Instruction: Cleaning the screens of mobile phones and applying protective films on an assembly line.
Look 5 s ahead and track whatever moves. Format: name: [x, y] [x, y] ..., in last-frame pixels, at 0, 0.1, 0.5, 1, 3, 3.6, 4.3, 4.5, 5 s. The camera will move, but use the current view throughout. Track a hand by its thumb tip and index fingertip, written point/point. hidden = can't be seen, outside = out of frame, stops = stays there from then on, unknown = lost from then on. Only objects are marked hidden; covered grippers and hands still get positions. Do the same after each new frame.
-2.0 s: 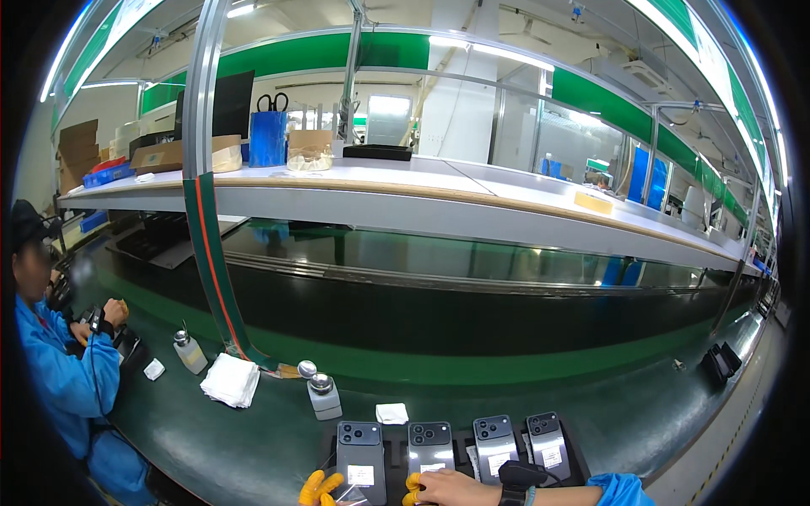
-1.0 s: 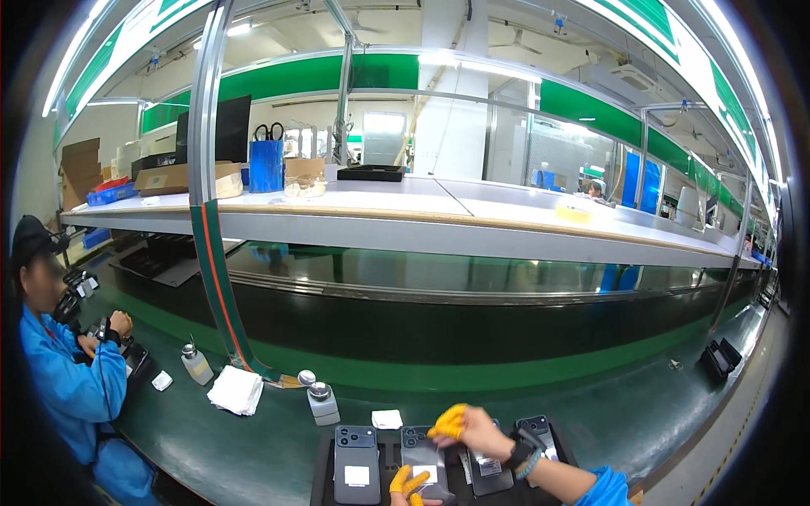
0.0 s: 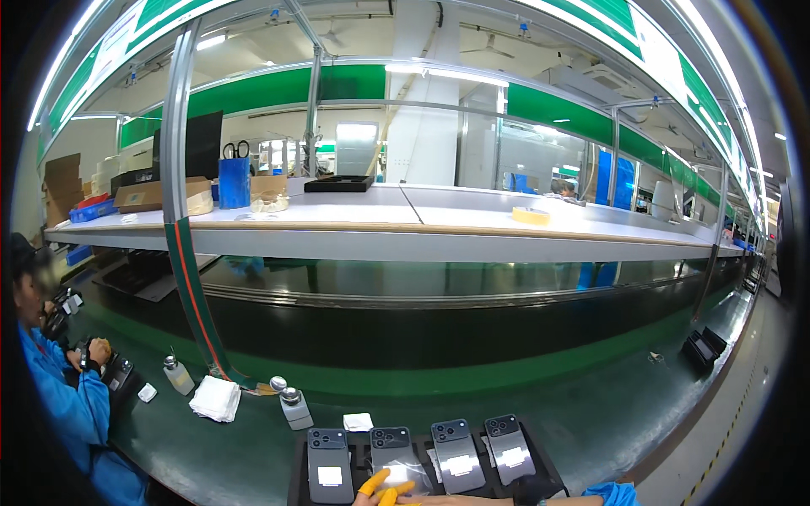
bunch of clear plastic films: [405, 478] [397, 488] [411, 493] [418, 491] [450, 477] [449, 479] [523, 477] [520, 477] [518, 468]
clear phone back film: [511, 457] [511, 457] [511, 457] [511, 457] [511, 457] [511, 457] [501, 456] [503, 454] [535, 382]
left hand: [386, 491]/[386, 473] [381, 496]/[376, 477] [389, 493]/[384, 474] [400, 494]/[398, 480] [438, 489]/[432, 474] [437, 495]/[430, 481] [527, 493]/[528, 490] [528, 489]/[526, 490] [502, 477]/[506, 465]
right hand: outside outside [458, 499]/[443, 490] [454, 482]/[447, 477] outside [508, 488]/[501, 483] [516, 466]/[507, 464] [519, 448]/[513, 447] [542, 382]/[539, 373]

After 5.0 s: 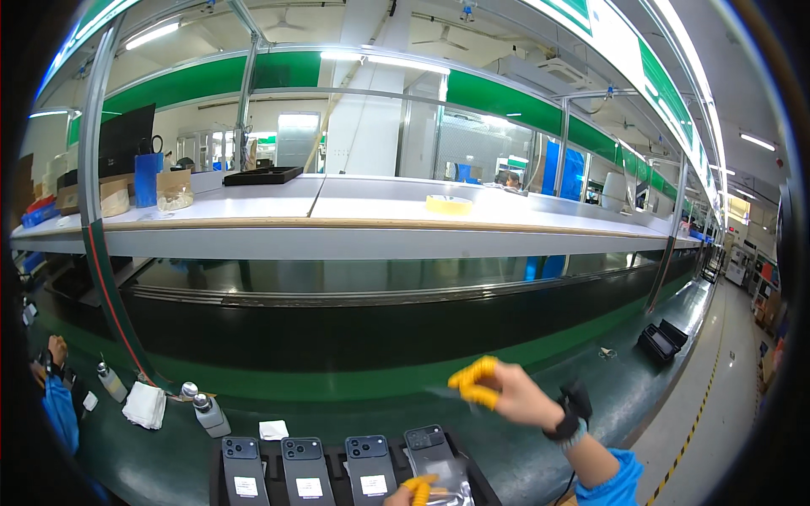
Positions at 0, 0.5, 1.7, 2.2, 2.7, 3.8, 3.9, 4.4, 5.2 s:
bunch of clear plastic films: [447, 484] [385, 474] [193, 465] [192, 469] [190, 473] [482, 423] [495, 426] [496, 435] [470, 439]
left hand: [429, 493]/[433, 480] [380, 504]/[382, 495] [190, 477]/[173, 458] [194, 482]/[170, 462] [192, 477]/[162, 459] outside/[220, 488] [226, 504]/[210, 484] [228, 500]/[214, 483] outside/[237, 491]
right hand: [463, 396]/[460, 385] outside outside [290, 475]/[281, 461] [285, 470]/[278, 464] [488, 408]/[490, 404] [507, 416]/[510, 412] [503, 430]/[520, 418] [277, 463]/[273, 446]

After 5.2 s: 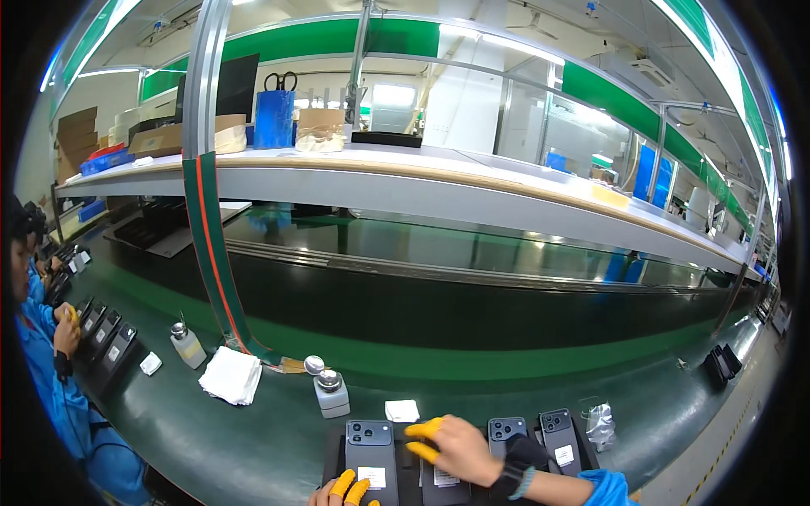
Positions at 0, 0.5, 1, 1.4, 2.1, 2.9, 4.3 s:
small clear camera film: [370, 433] [370, 433] [370, 433] [370, 433] [370, 433] [367, 430] [355, 384]
right hand: [412, 449]/[411, 431] [392, 452]/[387, 438] [411, 444]/[400, 431] [398, 452]/[397, 437] [408, 444]/[401, 434] [402, 439]/[395, 429] [381, 383]/[373, 367]

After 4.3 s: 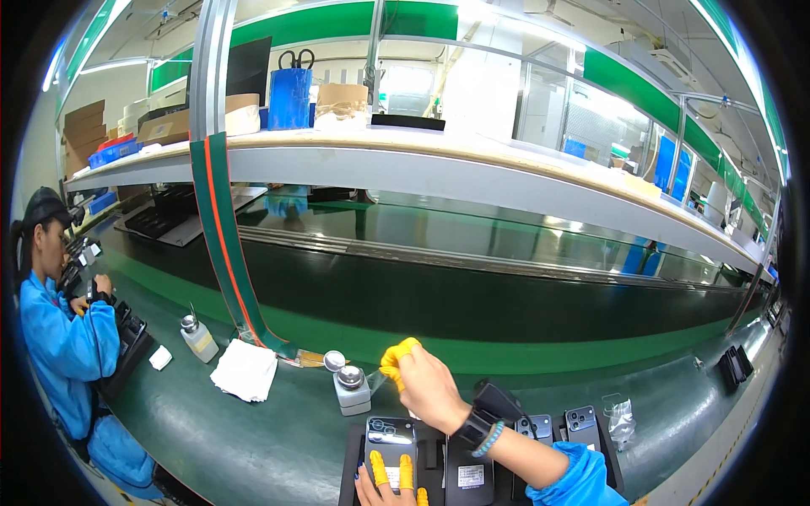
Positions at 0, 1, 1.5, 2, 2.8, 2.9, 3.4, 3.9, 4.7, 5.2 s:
small clear camera film: [376, 381] [502, 478] hidden hidden hidden hidden hidden hidden hidden hidden
small clear camera film: hidden [467, 429] [467, 429] [467, 429] [467, 429] [467, 429] [465, 431] [467, 425] [487, 436] hidden
left hand: [423, 490]/[406, 458] [506, 496]/[494, 476] [481, 495]/[479, 484] [476, 494]/[475, 482] [477, 491]/[475, 479] [477, 490]/[474, 479] [482, 489]/[477, 477] [484, 488]/[479, 480] [476, 465]/[479, 454] [518, 489]/[520, 474]
right hand: [403, 378]/[395, 362] [505, 480]/[502, 468] [487, 446]/[483, 431] [484, 436]/[479, 428] [479, 433]/[473, 424] [482, 432]/[475, 421] [494, 441]/[486, 432] [486, 424]/[476, 415] [494, 450]/[492, 439] [548, 450]/[544, 435]

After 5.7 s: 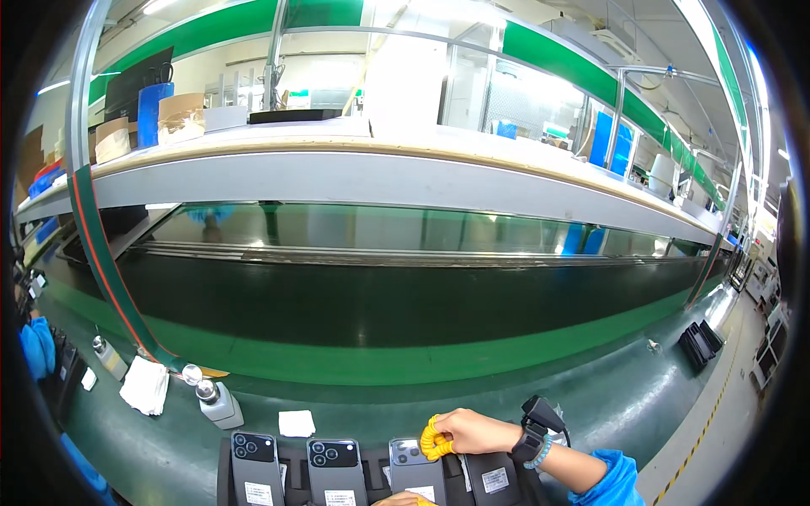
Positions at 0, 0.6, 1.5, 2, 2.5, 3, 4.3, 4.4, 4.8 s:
left hand: outside outside outside [406, 478]/[414, 468] [406, 492]/[412, 478] outside outside/[513, 505] stops
right hand: [433, 453]/[428, 443] [434, 450]/[427, 442] [437, 426]/[429, 419] [428, 472]/[431, 460] outside/[437, 496] [498, 448]/[491, 431] [498, 436]/[490, 426] [498, 437]/[491, 427] [503, 430]/[491, 426]

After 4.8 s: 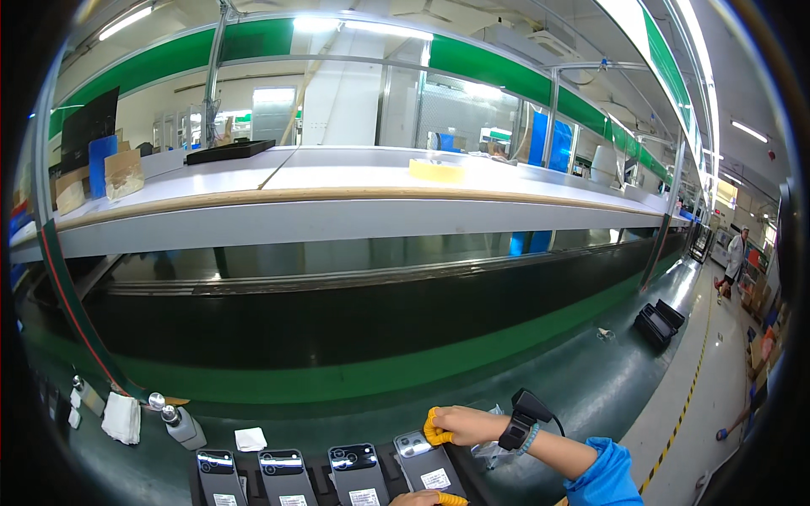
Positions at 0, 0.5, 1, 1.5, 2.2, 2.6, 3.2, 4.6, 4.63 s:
bunch of clear plastic films: [490, 449] [490, 449] [490, 449] [490, 449] [490, 449] [490, 449] [487, 439] [458, 469] [458, 469]
small clear camera film: [414, 443] [410, 436] [412, 429] [422, 480] hidden hidden hidden hidden hidden
left hand: outside/[462, 505] outside [431, 475]/[437, 463] [417, 471]/[426, 458] [413, 474]/[430, 457] [441, 487]/[454, 479] [452, 497]/[466, 489] outside/[245, 503] outside/[245, 504]
right hand: [446, 434]/[434, 431] [430, 418]/[419, 409] [440, 431]/[441, 421] [434, 500]/[431, 481] [469, 452]/[475, 441] [494, 419]/[497, 412] [503, 437]/[500, 429] [271, 441]/[269, 437] [272, 443]/[271, 440]

